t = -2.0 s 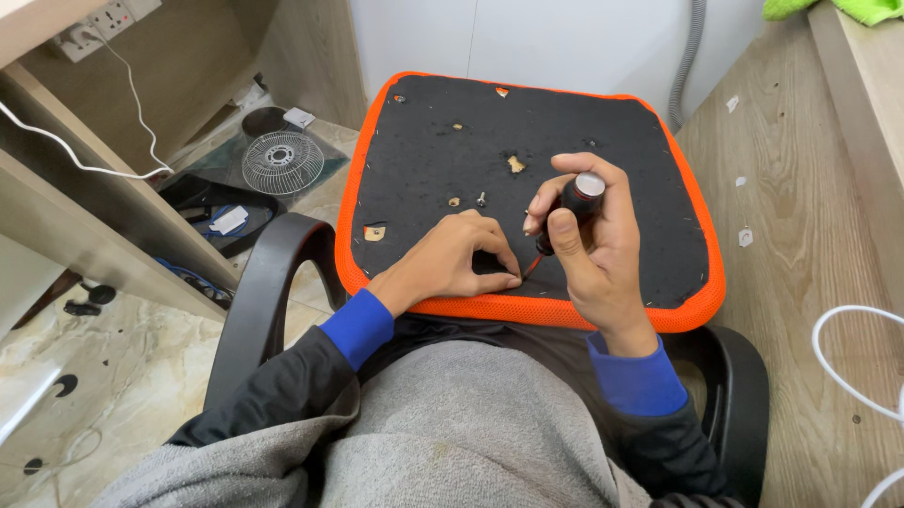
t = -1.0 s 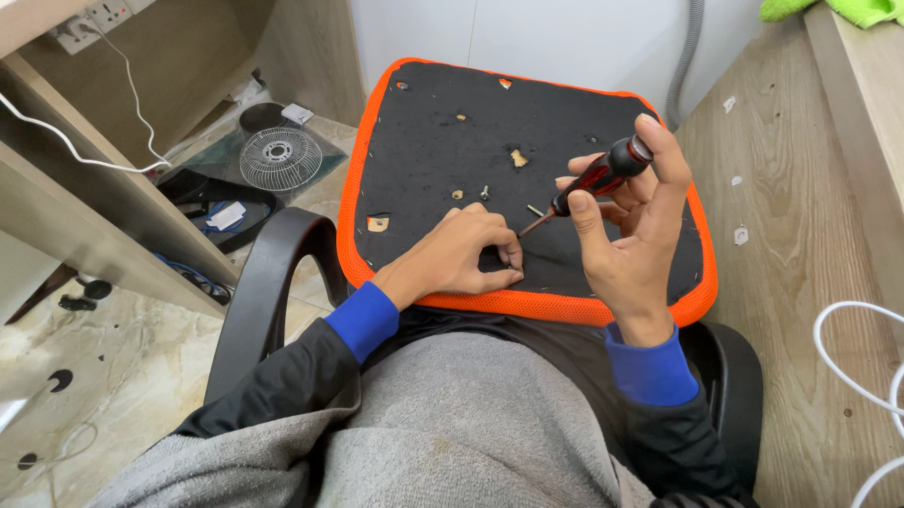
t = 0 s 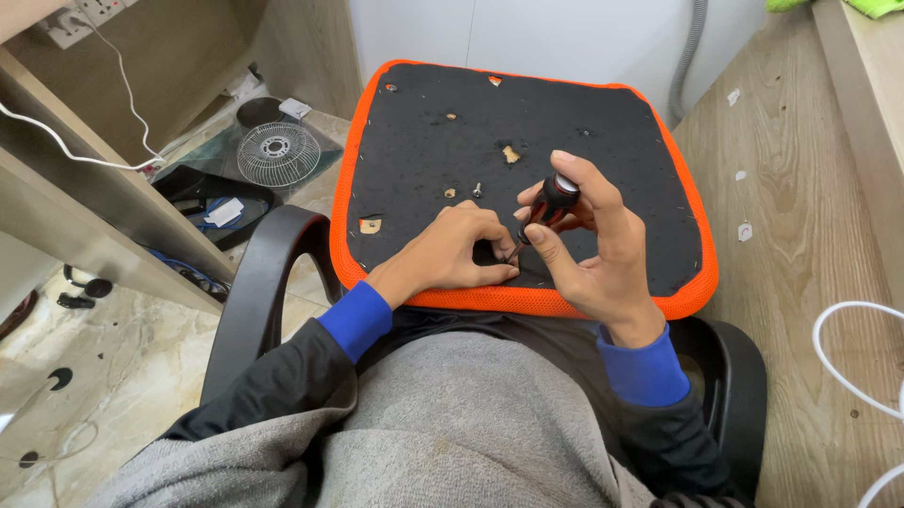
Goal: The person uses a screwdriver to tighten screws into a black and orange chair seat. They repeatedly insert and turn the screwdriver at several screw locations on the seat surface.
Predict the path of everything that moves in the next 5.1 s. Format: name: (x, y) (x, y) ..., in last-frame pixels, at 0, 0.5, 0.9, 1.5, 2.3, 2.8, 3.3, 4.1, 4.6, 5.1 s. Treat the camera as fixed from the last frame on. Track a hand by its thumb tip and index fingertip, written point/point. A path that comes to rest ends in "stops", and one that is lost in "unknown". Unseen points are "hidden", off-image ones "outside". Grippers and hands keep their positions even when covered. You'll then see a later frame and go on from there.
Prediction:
right hand: (525, 226)/(559, 157) (527, 220)/(565, 148) (525, 214)/(564, 139) (536, 217)/(559, 153) (540, 208)/(567, 144) (559, 212)/(567, 151) (544, 221)/(569, 151) (564, 212)/(580, 149) (546, 209)/(573, 146) (541, 209)/(568, 142)

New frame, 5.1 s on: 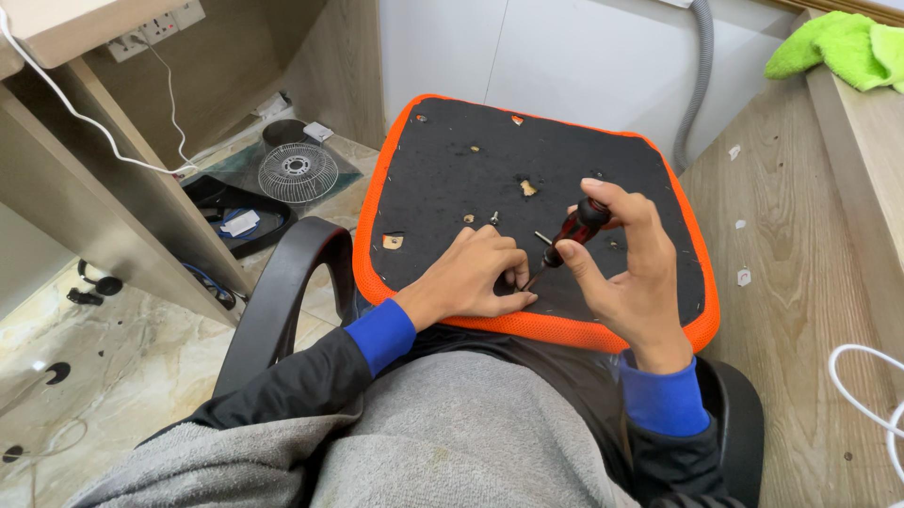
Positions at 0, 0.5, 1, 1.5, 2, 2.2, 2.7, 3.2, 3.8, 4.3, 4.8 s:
right hand: (560, 238)/(589, 179) (569, 237)/(598, 180) (581, 228)/(608, 170) (560, 244)/(586, 188) (577, 238)/(589, 187) (576, 230)/(594, 179) (564, 237)/(587, 182) (569, 235)/(595, 171) (568, 239)/(589, 180) (554, 239)/(577, 187) (560, 241)/(592, 179)

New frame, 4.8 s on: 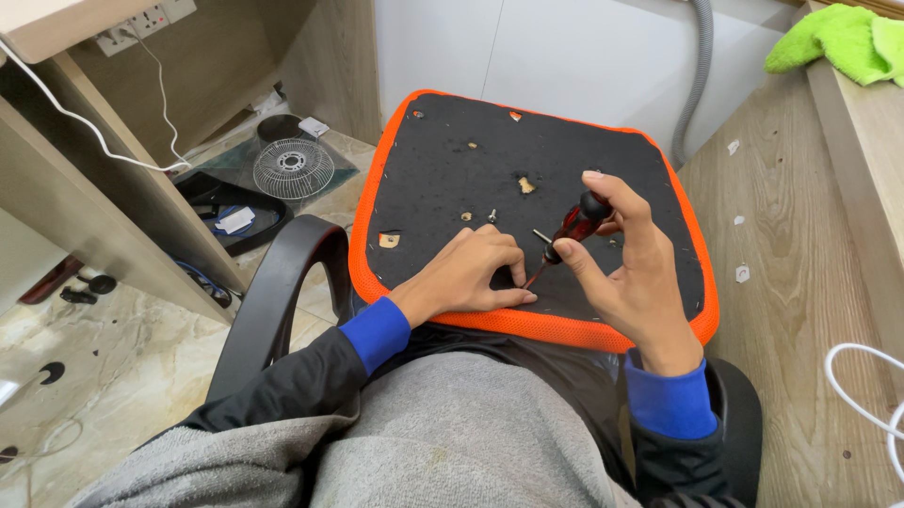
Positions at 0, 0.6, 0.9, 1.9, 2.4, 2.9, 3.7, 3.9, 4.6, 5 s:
left hand: (530, 304)/(508, 289) (530, 304)/(508, 287) (531, 303)/(509, 287) (533, 304)/(511, 289) (533, 304)/(511, 288) (528, 261)/(524, 258) (518, 264)/(510, 220) (521, 267)/(513, 221) (520, 272)/(522, 225) (520, 272)/(522, 225)
right hand: (558, 239)/(591, 176) (564, 239)/(580, 183) (562, 235)/(585, 176) (572, 244)/(598, 179) (561, 245)/(591, 184) (563, 240)/(595, 182) (567, 234)/(588, 183) (574, 241)/(585, 184) stops

